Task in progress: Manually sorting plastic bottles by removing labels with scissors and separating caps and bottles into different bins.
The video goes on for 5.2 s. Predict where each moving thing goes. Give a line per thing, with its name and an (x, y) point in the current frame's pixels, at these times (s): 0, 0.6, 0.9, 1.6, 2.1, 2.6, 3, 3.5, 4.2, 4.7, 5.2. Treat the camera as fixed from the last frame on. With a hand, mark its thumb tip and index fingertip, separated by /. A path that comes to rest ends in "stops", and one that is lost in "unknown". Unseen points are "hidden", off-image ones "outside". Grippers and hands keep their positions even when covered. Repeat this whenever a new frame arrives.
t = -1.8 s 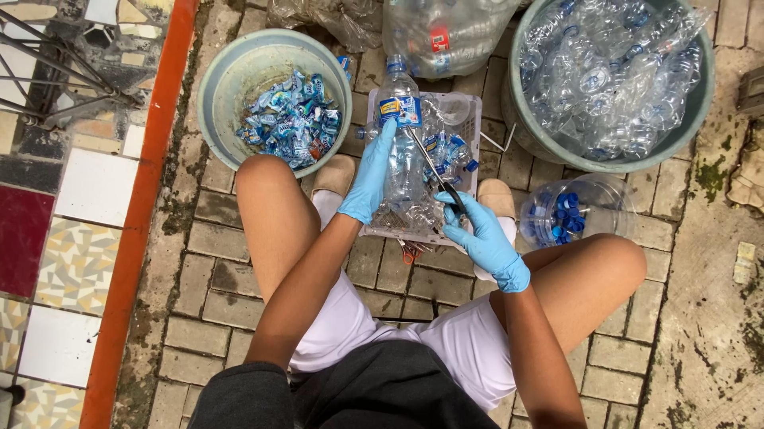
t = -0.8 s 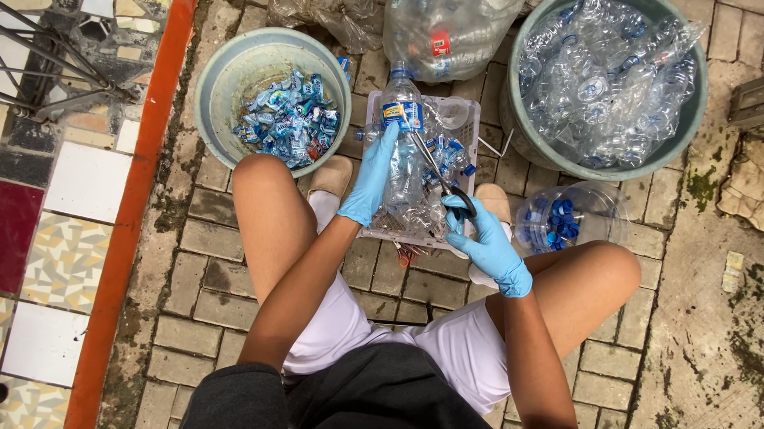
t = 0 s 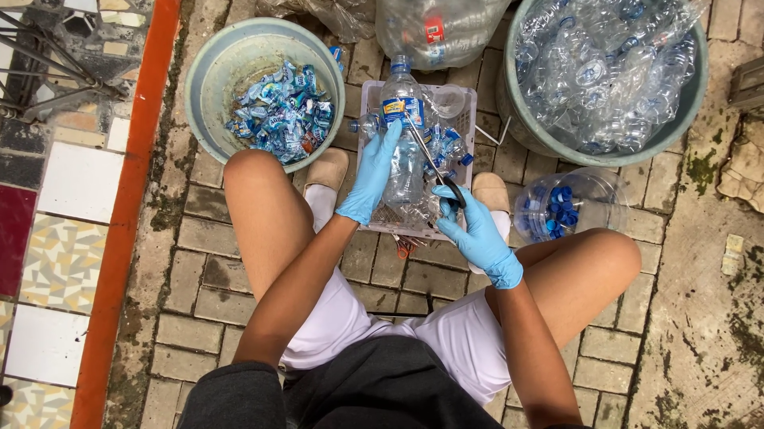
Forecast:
left hand: (396, 131)/(398, 122) (398, 126)/(399, 111) (402, 130)/(402, 112) (412, 129)/(412, 116) (407, 123)/(402, 105) (403, 116)/(398, 99) (408, 122)/(408, 100) (406, 124)/(409, 104) stops
right hand: (435, 221)/(433, 192) (469, 195)/(452, 192) (446, 203)/(441, 179) (426, 192)/(431, 172) stops

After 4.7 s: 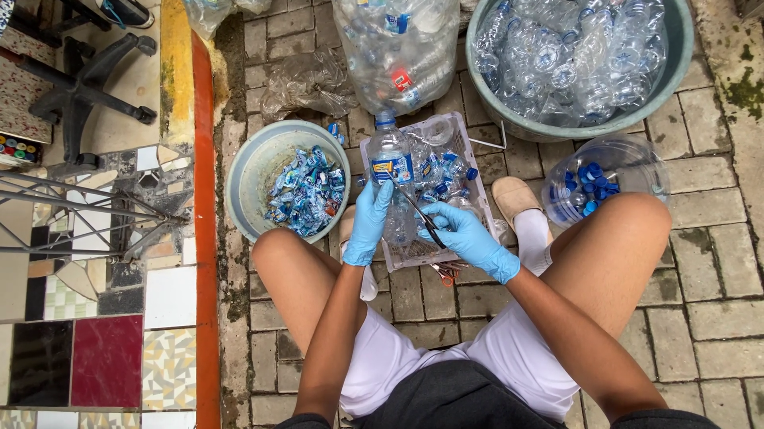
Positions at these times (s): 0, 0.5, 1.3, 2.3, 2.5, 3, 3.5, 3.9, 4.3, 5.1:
left hand: (392, 182)/(390, 164) (389, 182)/(387, 164) (395, 187)/(392, 168) (396, 188)/(393, 171) (396, 188)/(391, 170) (399, 189)/(394, 171) (400, 191)/(396, 174) (401, 190)/(396, 173) stops

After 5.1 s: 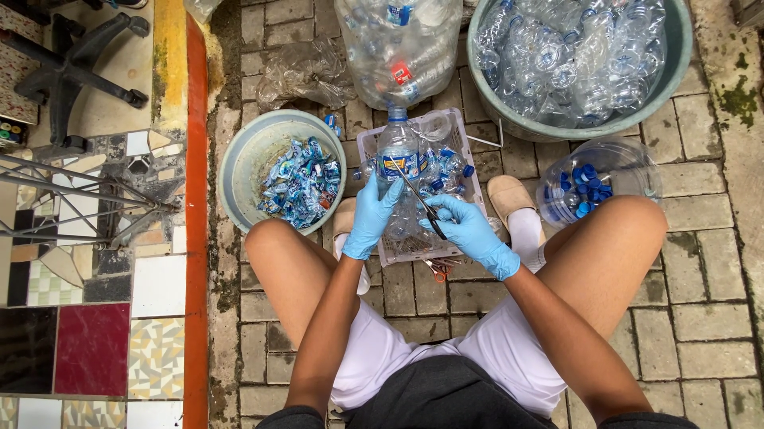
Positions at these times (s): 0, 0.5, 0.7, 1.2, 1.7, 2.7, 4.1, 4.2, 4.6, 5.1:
clear plastic bottle with blue neck ring: (400, 176) (399, 175) (386, 175) (357, 166) (359, 181) (396, 171) (425, 175) stops
blue and yellow bottle label: (400, 164) (399, 164) (383, 159) (349, 150) (364, 151) (396, 152) (426, 173) stops
black-handled scissors: (425, 206) (429, 208) (434, 212) (455, 247) (455, 271) stops
left hand: (403, 182)/(394, 163) (402, 182)/(393, 165) (391, 173)/(384, 159) (353, 164)/(356, 158) (338, 167)/(340, 154) (397, 167)/(387, 155) (430, 194)/(413, 164) (429, 197)/(412, 165) stops
right hand: (426, 223)/(424, 205) (428, 223)/(427, 202) (435, 224)/(434, 203) (469, 253)/(453, 239) (471, 281)/(472, 278) (433, 233)/(441, 233) (434, 178)/(441, 194) (434, 180)/(441, 195) (435, 177)/(434, 189) (437, 176)/(435, 186)

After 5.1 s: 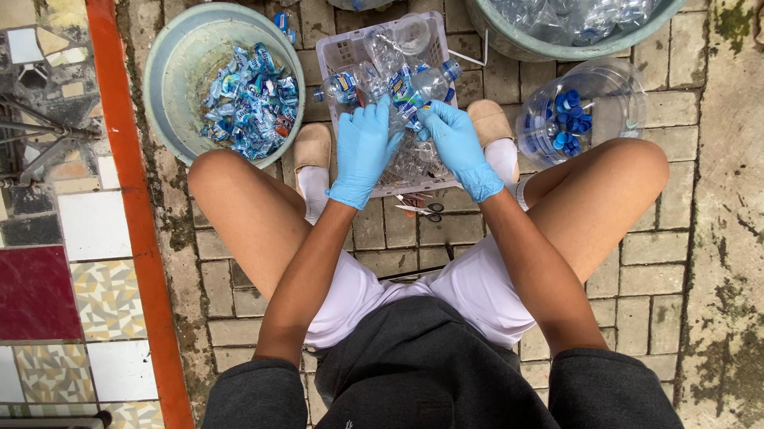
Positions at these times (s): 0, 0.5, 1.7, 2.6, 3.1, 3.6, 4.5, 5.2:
clear plastic bottle with blue neck ring: (403, 104) (403, 112) (406, 118) (401, 115) (403, 116) (402, 115) (402, 124) (378, 103)
blue and yellow bottle label: (407, 98) (417, 91) (426, 113) (418, 105) (421, 108) (424, 112) (436, 128) (434, 136)
left hand: (398, 133)/(385, 94) (389, 138)/(387, 96) (406, 138)/(402, 112) (402, 124)/(394, 105) (403, 131)/(394, 102) (403, 131)/(391, 100) (407, 142)/(399, 116) (389, 110)/(377, 102)
right hand: (420, 111)/(416, 123) (429, 102)/(425, 117) (435, 86)/(438, 98) (425, 102)/(442, 121) (426, 106)/(442, 122) (431, 114)/(445, 130) (418, 134)/(427, 147) (420, 147)/(428, 156)

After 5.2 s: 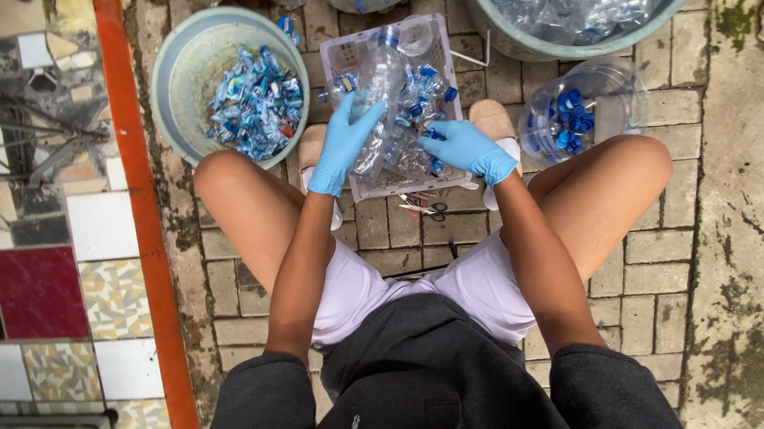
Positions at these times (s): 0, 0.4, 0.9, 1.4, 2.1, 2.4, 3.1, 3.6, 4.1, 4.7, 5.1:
clear plastic bottle with blue neck ring: (377, 102) (362, 105) (282, 109) (248, 123) (290, 107) (353, 107) (488, 27) outside hidden hidden hidden
blue and yellow bottle label: (432, 135) (426, 152) (327, 128) (226, 103) hidden hidden hidden hidden hidden hidden hidden
left hand: (387, 109)/(376, 102) (367, 103)/(355, 100) (298, 113)/(279, 110) (254, 135)/(238, 121) (312, 112)/(288, 111) (357, 119)/(335, 103) (402, 125)/(406, 112) (390, 139)/(401, 137) (397, 138)/(409, 133) (399, 137)/(410, 133) (391, 134)/(403, 130)
right hand: (418, 146)/(426, 155) (419, 159)/(428, 160) (330, 129)/(331, 121) (260, 100)/(245, 98) (360, 100)/(345, 115) (371, 157)/(372, 131) (462, 40)/(483, 28) outside outside outside outside

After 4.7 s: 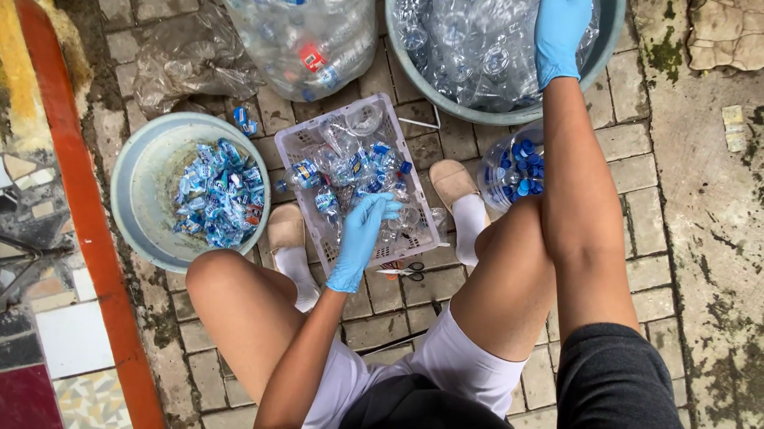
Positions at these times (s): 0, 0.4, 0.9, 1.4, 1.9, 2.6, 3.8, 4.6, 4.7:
black-handled scissors: (406, 271) (406, 271) (406, 271) (406, 271) (406, 271) (407, 252) (414, 285) (439, 229) (424, 236)
Aqua-labelled bottle with blue cap: (332, 216) (332, 216) (332, 216) (332, 216) (332, 216) (329, 193) (268, 283) (340, 340) (347, 339)
left hand: (383, 200)/(393, 193) (375, 197)/(385, 191) (360, 184)/(373, 182) (371, 200)/(364, 194) (378, 215)/(365, 207) (381, 212)/(355, 189) (353, 210)/(350, 171) (368, 219)/(345, 158) (369, 217)/(347, 158)
right hand: outside (519, 9)/(522, 8) (517, 40)/(524, 36) (488, 135)/(487, 136) (428, 292)/(430, 287) (416, 255)/(421, 242) (432, 288)/(437, 292) (423, 242)/(414, 210) (418, 245)/(409, 213)

